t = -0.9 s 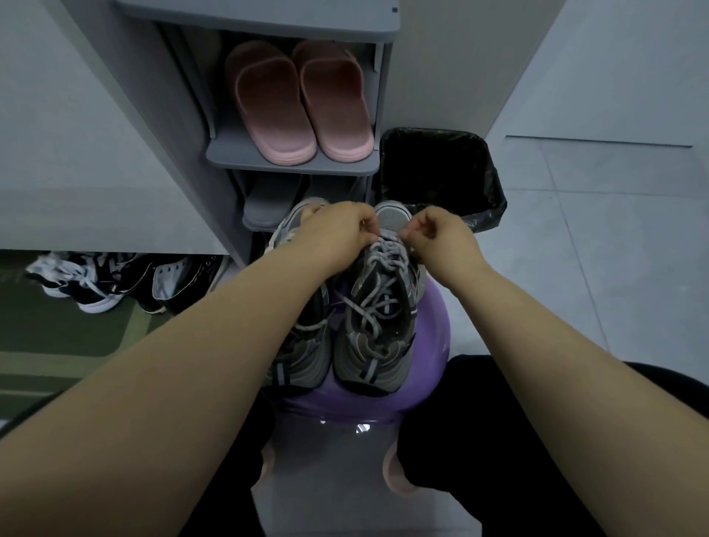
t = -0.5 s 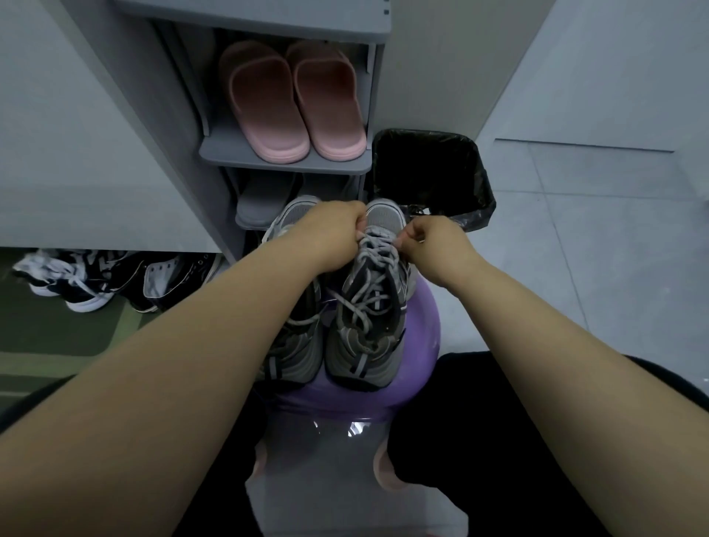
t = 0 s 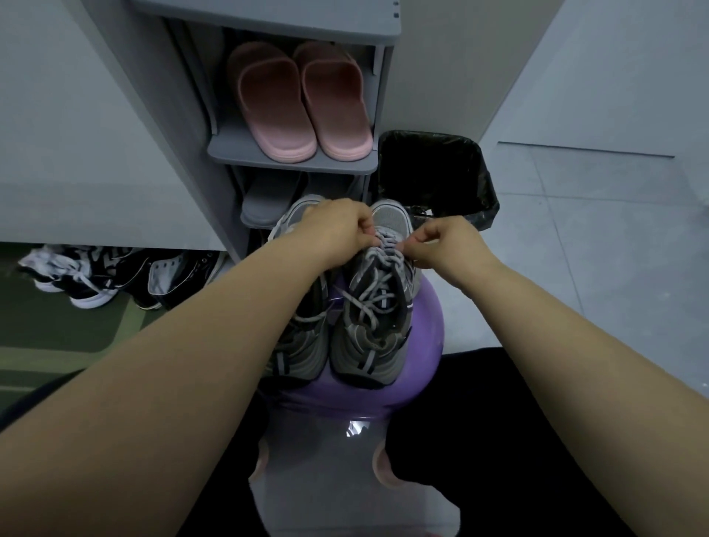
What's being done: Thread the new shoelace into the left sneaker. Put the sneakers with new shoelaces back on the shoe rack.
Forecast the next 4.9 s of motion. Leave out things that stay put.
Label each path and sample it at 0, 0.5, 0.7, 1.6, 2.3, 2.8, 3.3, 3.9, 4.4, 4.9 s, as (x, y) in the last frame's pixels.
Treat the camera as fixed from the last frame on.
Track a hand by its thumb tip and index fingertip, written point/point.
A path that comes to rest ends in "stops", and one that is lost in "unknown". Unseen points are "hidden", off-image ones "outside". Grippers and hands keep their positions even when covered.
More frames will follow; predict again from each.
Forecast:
light gray shoelace: (380, 264) (381, 260) (381, 262) (381, 263) (379, 279) (383, 282) (379, 290) (388, 283) (383, 285) (389, 273)
left hand: (382, 240)/(372, 238) (366, 225)/(360, 229) (373, 230)/(368, 229) (376, 233)/(369, 231) (386, 270)/(386, 250) (350, 302)/(346, 305) (364, 310)/(359, 280) (391, 302)/(397, 297) (370, 306)/(376, 298) (390, 305)/(387, 300)
right hand: (393, 244)/(407, 251) (402, 241)/(415, 258) (400, 241)/(413, 248) (403, 244)/(413, 248) (386, 278)/(392, 257) (392, 294)/(384, 285) (388, 304)/(381, 297) (388, 320)/(409, 313) (378, 323)/(373, 320) (378, 323)/(390, 321)

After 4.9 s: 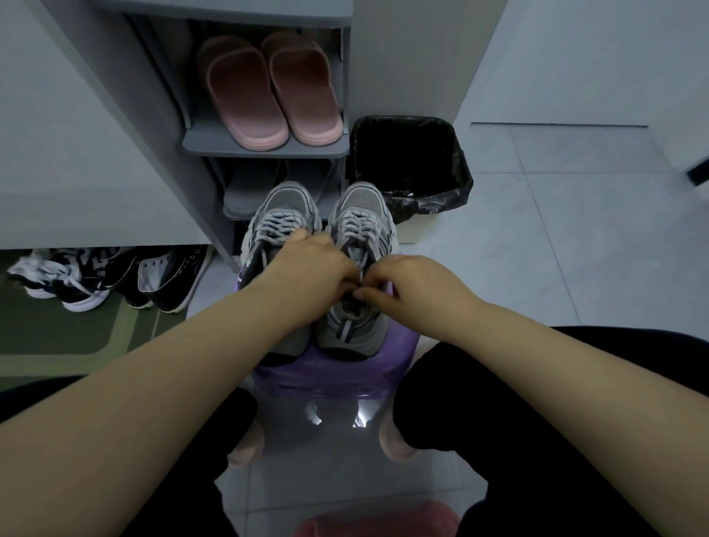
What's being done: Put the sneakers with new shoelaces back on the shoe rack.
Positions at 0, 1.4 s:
gray left-foot sneaker: (278, 270) outside
gray right-foot sneaker: (358, 271) (411, 11)
light gray shoelace: (360, 246) outside
left hand: (362, 276)/(361, 273) (146, 50)/outside
right hand: (351, 293)/(364, 291) (351, 146)/outside

